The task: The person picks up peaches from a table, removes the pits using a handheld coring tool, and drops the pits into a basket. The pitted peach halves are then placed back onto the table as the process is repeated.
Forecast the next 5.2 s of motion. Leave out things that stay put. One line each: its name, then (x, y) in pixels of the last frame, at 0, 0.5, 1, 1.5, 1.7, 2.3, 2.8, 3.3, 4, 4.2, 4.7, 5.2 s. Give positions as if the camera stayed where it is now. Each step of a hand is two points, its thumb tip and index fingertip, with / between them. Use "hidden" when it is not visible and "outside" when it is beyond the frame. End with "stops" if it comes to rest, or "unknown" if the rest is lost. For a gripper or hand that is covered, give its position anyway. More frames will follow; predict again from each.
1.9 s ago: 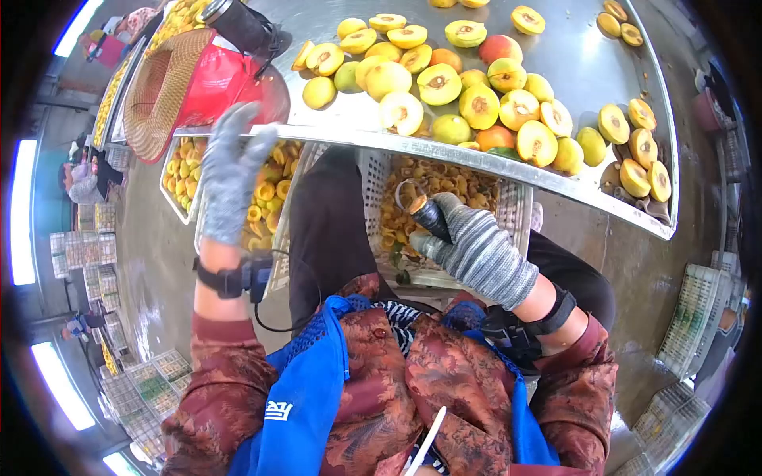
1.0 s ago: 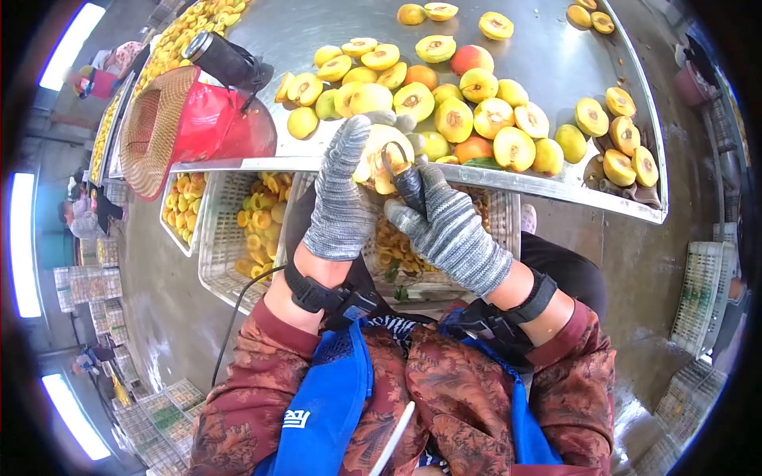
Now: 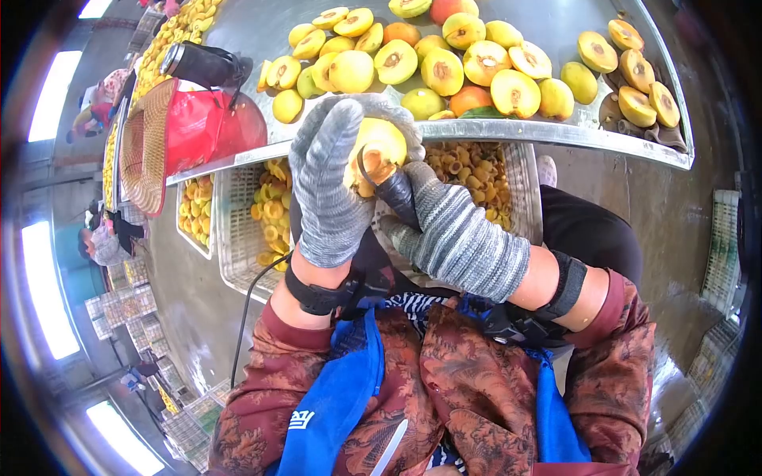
black-handled loop coring tool: (395, 190) (393, 208) (394, 217) (395, 219) (397, 224) (394, 224) (400, 183) (434, 193) (421, 180) (426, 149) (387, 156) (385, 183)
yellow peach half: (376, 152) (380, 176) (369, 176) (373, 186) (372, 192) (365, 185) (350, 156) (225, 201) hidden hidden hidden hidden
yellow peach half: (351, 71) (351, 71) (351, 71) (351, 71) (351, 71) (351, 71) (351, 71) (351, 71) (358, 69) (325, 68) (344, 133) (348, 151)
left hand: (358, 138)/(358, 116) (383, 134)/(395, 134) (399, 145)/(405, 142) (413, 158)/(418, 155) (414, 163)/(421, 162) (393, 146)/(411, 147) (383, 155)/(367, 108) (234, 173)/(220, 163) (360, 84)/(353, 42) (307, 65)/(324, 40) (297, 115)/(337, 86) (297, 139)/(339, 105)
right hand: (383, 226)/(397, 178) (388, 243)/(393, 193) (375, 264)/(378, 225) (380, 269)/(378, 249) (384, 275)/(388, 266) (379, 274)/(383, 259) (419, 186)/(412, 163) (460, 196)/(454, 184) (433, 196)/(433, 175) (405, 186)/(417, 147) (374, 190)/(392, 143) (376, 210)/(387, 158)

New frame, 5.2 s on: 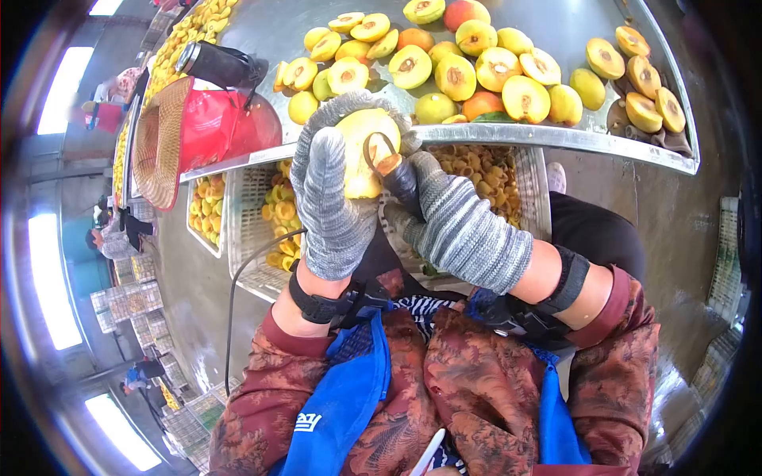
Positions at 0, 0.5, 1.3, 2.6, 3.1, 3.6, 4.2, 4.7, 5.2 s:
black-handled loop coring tool: (400, 182) (400, 216) (403, 223) (405, 212) (408, 226) (391, 214) (399, 208) (405, 186) (405, 175)
yellow peach half: (366, 150) (372, 161) (386, 173) (386, 165) (395, 164) (389, 144) (398, 133) (378, 137) (329, 180)
left hand: (319, 135)/(359, 105) (378, 160)/(378, 127) (408, 160)/(418, 150) (399, 147)/(411, 132) (341, 124)/(421, 120) (343, 107)/(400, 99) (349, 95)/(411, 90) (344, 117)/(369, 94) (310, 166)/(320, 144)
right hand: (391, 208)/(403, 158) (390, 247)/(401, 198) (384, 274)/(395, 263) (390, 261)/(391, 242) (406, 280)/(404, 286) (384, 273)/(399, 260) (380, 263)/(390, 254) (413, 216)/(405, 160) (426, 176)/(417, 163)

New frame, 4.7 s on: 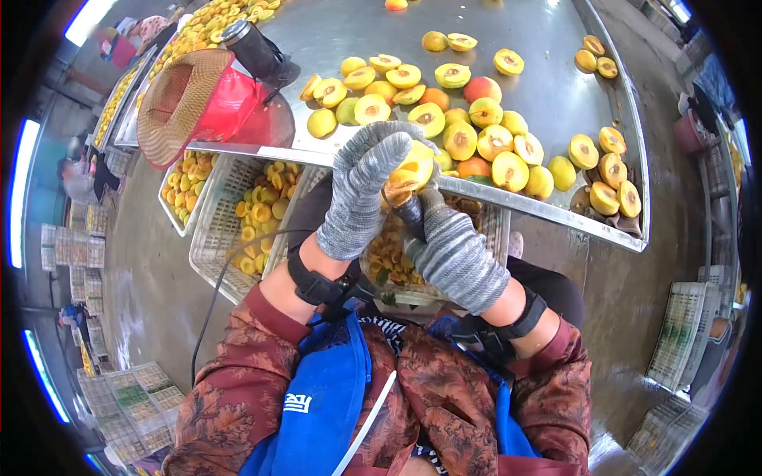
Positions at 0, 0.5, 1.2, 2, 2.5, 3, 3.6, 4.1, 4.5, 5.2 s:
black-handled loop coring tool: (410, 212) (411, 204) (421, 217) (412, 186) (407, 198) (407, 210) (402, 226) (411, 229) (420, 228) (412, 215)
yellow peach half: (410, 168) (349, 190) hidden hidden hidden hidden hidden hidden hidden hidden
yellow peach half: (371, 111) (371, 111) (374, 110) (388, 157) (402, 169) (413, 182) (419, 185) (409, 198) (415, 190) (382, 180)
left hand: (399, 145)/(414, 135) (344, 172)/(353, 158) (363, 115)/(353, 88) (378, 132)/(401, 121) (383, 134)/(412, 140) (414, 164)/(417, 155) (439, 174)/(441, 177) (440, 186)/(434, 192) (429, 156)/(446, 182) (396, 167)/(403, 165)
right hand: (410, 237)/(414, 192) (427, 209)/(423, 197) (433, 230)/(434, 205) (395, 207)/(415, 184) (400, 221)/(414, 180) (397, 230)/(411, 186) (393, 254)/(404, 215) (393, 260)/(395, 259) (423, 255)/(416, 269) (405, 230)/(417, 207)

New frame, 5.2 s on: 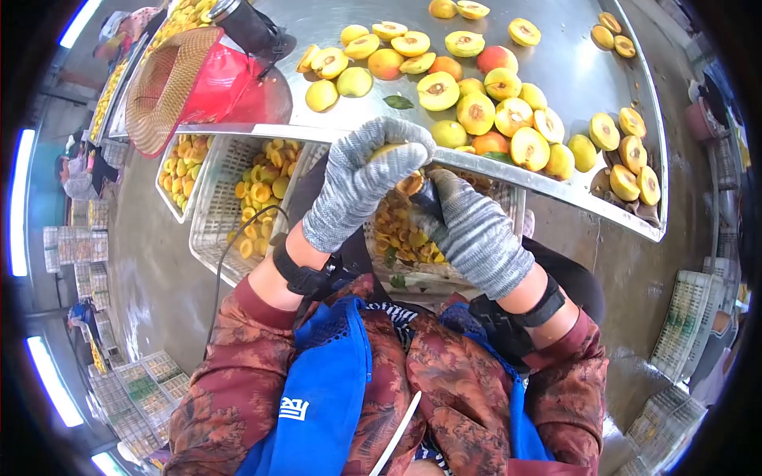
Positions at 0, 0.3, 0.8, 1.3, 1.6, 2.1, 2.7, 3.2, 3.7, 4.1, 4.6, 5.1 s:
black-handled loop coring tool: (426, 198) (435, 214) (448, 179) (438, 171) (427, 170) (422, 179) (430, 190) (420, 194) (409, 194) (417, 188) (414, 214) (409, 229)
greenish peach half: (354, 82) (354, 82) (361, 82) (365, 87) (391, 133) (412, 149) (428, 163) (414, 165) (403, 169) (407, 165) (415, 183) (413, 190)
left hand: (411, 145)/(418, 142) (280, 137)/(265, 121) (356, 97)/(369, 66) (350, 68)/(377, 61) (358, 98)/(394, 95) (398, 116)/(421, 111) (423, 132)/(431, 122) (418, 146)/(415, 124) (404, 155)/(403, 123) (406, 141)/(409, 126) (413, 182)/(405, 144) (436, 171)/(435, 171)
right hand: (419, 214)/(432, 188) (438, 228)/(450, 208) (433, 205)/(444, 167) (417, 196)/(434, 156) (408, 192)/(426, 152) (417, 205)/(428, 170) (418, 205)/(434, 172) (409, 214)/(422, 183) (405, 217)/(413, 184) (410, 209)/(423, 174) (408, 236)/(419, 203) (397, 255)/(411, 221)

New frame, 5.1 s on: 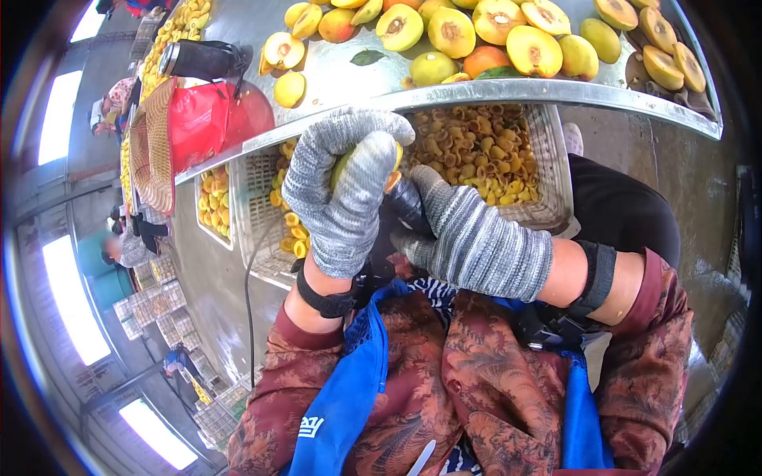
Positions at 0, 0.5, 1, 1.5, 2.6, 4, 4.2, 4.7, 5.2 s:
black-handled loop coring tool: (405, 201) (408, 213) (411, 218) (406, 221) (428, 172) (441, 141) (436, 142) (435, 138) (410, 148)
greenish peach half: (363, 165) (365, 172) (382, 160) (382, 191) (325, 143) hidden hidden hidden hidden
yellow peach half: (289, 89) (289, 89) (289, 89) (289, 89) (289, 89) (290, 112) (353, 131) (362, 139) (362, 134)
left hand: (376, 132)/(384, 129) (406, 149)/(399, 136) (428, 167)/(422, 155) (421, 166)/(427, 159) (279, 108)/(340, 99) (257, 102)/(292, 74) (384, 129)/(374, 109) (365, 122)/(374, 103) (317, 112)/(356, 92)
right hand: (399, 237)/(405, 191) (399, 254)/(399, 200) (395, 269)/(401, 245) (392, 271)/(406, 269) (447, 175)/(439, 155) (445, 156)/(452, 120) (450, 157)/(448, 124) (443, 156)/(453, 130) (400, 183)/(421, 148)

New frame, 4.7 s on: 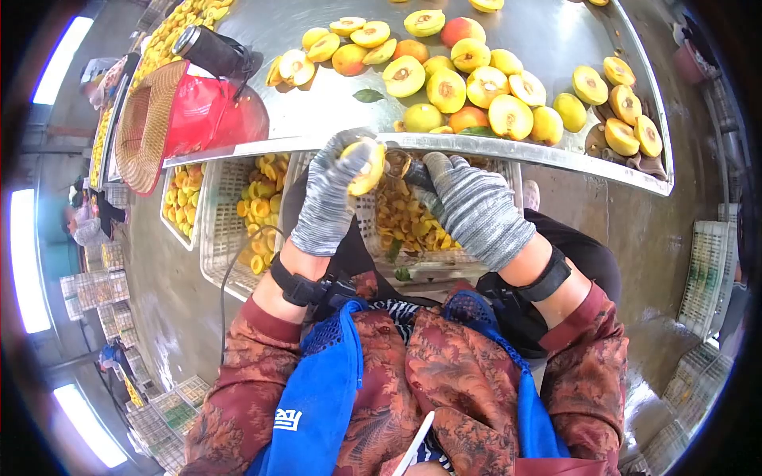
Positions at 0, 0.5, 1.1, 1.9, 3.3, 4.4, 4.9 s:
black-handled loop coring tool: (418, 176) (397, 181) (395, 197) (391, 223) (391, 234) (394, 237) (429, 209)
yellow peach half: (364, 165) (366, 162) (370, 172) (379, 187) (379, 193) (388, 179) (238, 179)
left hand: (369, 152)/(376, 138) (332, 134)/(366, 126) (327, 146)/(376, 137) (361, 170)/(381, 158) (403, 179)/(407, 174) (362, 136)/(411, 152) (220, 161)/(234, 149)
right hand: (423, 192)/(434, 172) (385, 208)/(406, 183) (384, 225)/(400, 193) (384, 250)/(395, 218) (382, 268)/(384, 230) (374, 273)/(380, 256) (437, 216)/(437, 203)

